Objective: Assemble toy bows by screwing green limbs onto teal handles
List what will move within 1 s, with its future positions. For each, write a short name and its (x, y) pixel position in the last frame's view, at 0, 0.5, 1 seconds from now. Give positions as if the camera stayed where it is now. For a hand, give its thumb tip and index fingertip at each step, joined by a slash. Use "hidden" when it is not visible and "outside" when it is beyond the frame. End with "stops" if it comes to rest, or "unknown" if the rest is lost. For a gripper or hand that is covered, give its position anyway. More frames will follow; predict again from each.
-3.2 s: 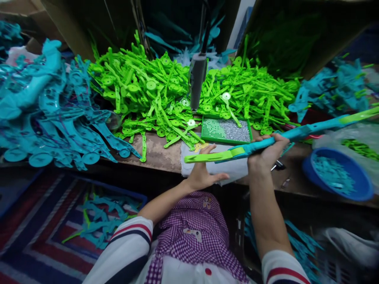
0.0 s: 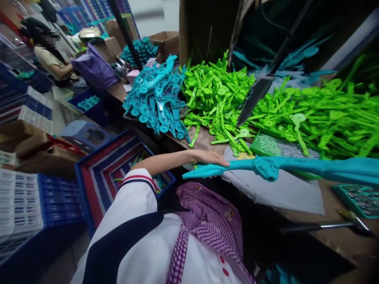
teal toy bow with green limbs: (265, 167) (227, 171) (167, 162)
left hand: (230, 169)/(221, 174) (200, 175)/(200, 169) (156, 162)/(156, 157)

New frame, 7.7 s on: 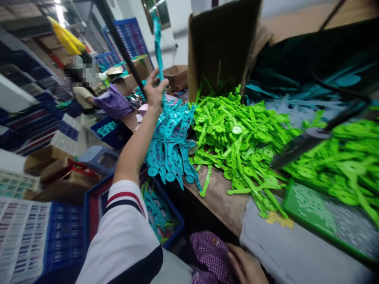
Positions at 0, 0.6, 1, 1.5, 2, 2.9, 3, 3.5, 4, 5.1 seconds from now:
teal bow handle half with wires: (158, 51) (217, 161) (318, 274) (325, 261) (288, 239) outside outside outside outside outside
left hand: (168, 72)/(160, 68) (232, 214)/(227, 199) outside/(251, 265) outside/(266, 256) (257, 276)/(249, 245) (274, 230)/(284, 220) (295, 221)/(303, 213) outside outside outside
right hand: (228, 254)/(223, 246) outside/(253, 272) outside outside (269, 260)/(260, 233) unknown

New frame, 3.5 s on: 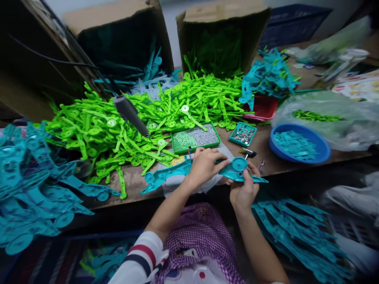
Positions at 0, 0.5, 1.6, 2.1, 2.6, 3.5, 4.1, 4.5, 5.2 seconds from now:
teal bow handle half with wires: (192, 168) (212, 163) (206, 156) (204, 146) (197, 134) (201, 136) (200, 136) (201, 136) (197, 138)
small hammer with black grip: (245, 160) (245, 160) (245, 160) (245, 160) (245, 160) (250, 171) (249, 161) stops
left hand: (231, 161)/(228, 161) (240, 164)/(236, 160) (225, 159)/(235, 162) (176, 139)/(178, 136) (219, 148)/(215, 150) (210, 167)/(209, 159) stops
right hand: (244, 169)/(247, 164) (267, 172)/(265, 167) (251, 177)/(256, 171) (246, 170)/(247, 168) (221, 159)/(225, 155) (240, 186)/(250, 182) (255, 138)/(252, 136) (252, 125)/(253, 126) (247, 132)/(246, 130)

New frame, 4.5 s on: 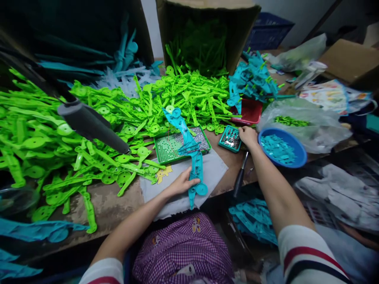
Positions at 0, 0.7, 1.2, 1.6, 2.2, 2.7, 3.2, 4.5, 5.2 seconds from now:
teal bow handle half with wires: (190, 144) (186, 146) (186, 146) (188, 146) (187, 144) (186, 144) (185, 143) (184, 146) (177, 140)
left hand: (202, 181)/(199, 173) (200, 179)/(198, 173) (200, 179)/(198, 172) (200, 178)/(198, 171) (198, 177)/(198, 165) (198, 177)/(197, 164) (198, 175)/(196, 166) (198, 177)/(196, 164) (193, 172)/(190, 158)
right hand: (239, 129)/(240, 131) (235, 137)/(234, 135) (231, 141)/(229, 141) (231, 141)/(232, 141) (195, 169)/(193, 170) (196, 169)/(193, 168) (205, 170)/(198, 164) (192, 168)/(195, 161) (186, 159)/(189, 156)

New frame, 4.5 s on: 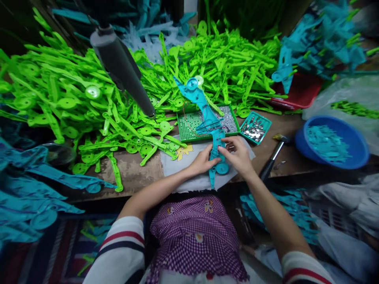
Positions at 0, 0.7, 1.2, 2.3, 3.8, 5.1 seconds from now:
teal bow handle half with wires: (210, 124) (204, 116) (207, 119) (207, 118) (225, 185) (196, 172)
left hand: (222, 159)/(221, 146) (217, 153)/(214, 139) (217, 153)/(214, 142) (216, 154)/(216, 141) (193, 155)/(202, 151) (149, 181)/(152, 167)
right hand: (218, 149)/(221, 142) (211, 138)/(215, 136) (258, 140)/(256, 139) (215, 146)/(212, 144) (254, 201)/(252, 193) (211, 160)/(209, 158)

